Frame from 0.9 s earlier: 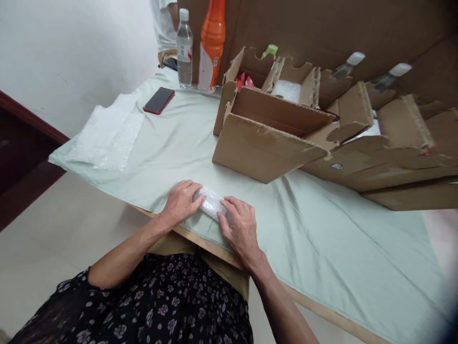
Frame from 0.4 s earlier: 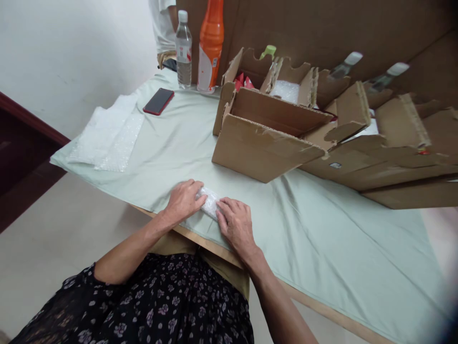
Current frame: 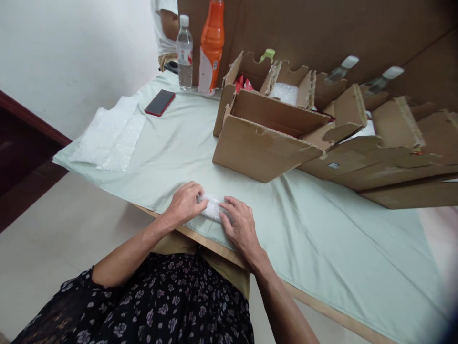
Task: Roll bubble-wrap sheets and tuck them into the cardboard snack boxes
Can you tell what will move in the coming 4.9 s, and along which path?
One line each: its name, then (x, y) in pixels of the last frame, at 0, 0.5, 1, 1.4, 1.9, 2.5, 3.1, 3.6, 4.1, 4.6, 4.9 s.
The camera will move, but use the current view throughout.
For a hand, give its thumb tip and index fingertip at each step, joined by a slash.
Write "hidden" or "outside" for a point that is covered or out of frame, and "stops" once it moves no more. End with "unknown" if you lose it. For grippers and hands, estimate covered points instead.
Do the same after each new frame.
rolled bubble-wrap sheet: (212, 207) (222, 200) (223, 209) (227, 205) (251, 192) (318, 138) (297, 140) (283, 142) (248, 143) (259, 166) (212, 146)
cardboard box with red and pink snack packets: (268, 138) (268, 138) (268, 138) (268, 138) (268, 138) (268, 138) (268, 138) (266, 143) (217, 143) (235, 165) (189, 132)
left hand: (203, 199)/(201, 199) (211, 197)/(200, 194) (221, 211)/(219, 210) (228, 204)/(226, 200) (238, 191)/(237, 183) (246, 141)/(263, 139) (241, 140)/(258, 119) (234, 154)/(227, 135) (197, 167)/(184, 148) (197, 180)/(195, 164) (167, 131)/(163, 114)
right hand: (223, 212)/(217, 204) (221, 216)/(223, 206) (228, 208)/(229, 201) (230, 213)/(228, 215) (257, 203)/(256, 201) (329, 139)/(337, 140) (289, 142)/(292, 141) (280, 170)/(284, 165) (246, 173)/(251, 163) (249, 201)/(258, 189) (199, 196)/(206, 166)

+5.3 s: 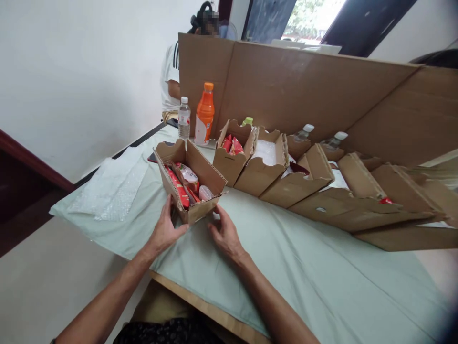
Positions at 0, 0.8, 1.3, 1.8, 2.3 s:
cardboard box with red and pink snack packets: (189, 182) (204, 147) (206, 145) (205, 148) (205, 148)
left hand: (187, 224)/(175, 197) (189, 174)/(192, 163) (190, 172)/(195, 162) unknown
right hand: (213, 225)/(214, 203) (214, 221)/(210, 209) (215, 219)/(209, 213) (208, 222)/(204, 217) (333, 255)/(319, 248)

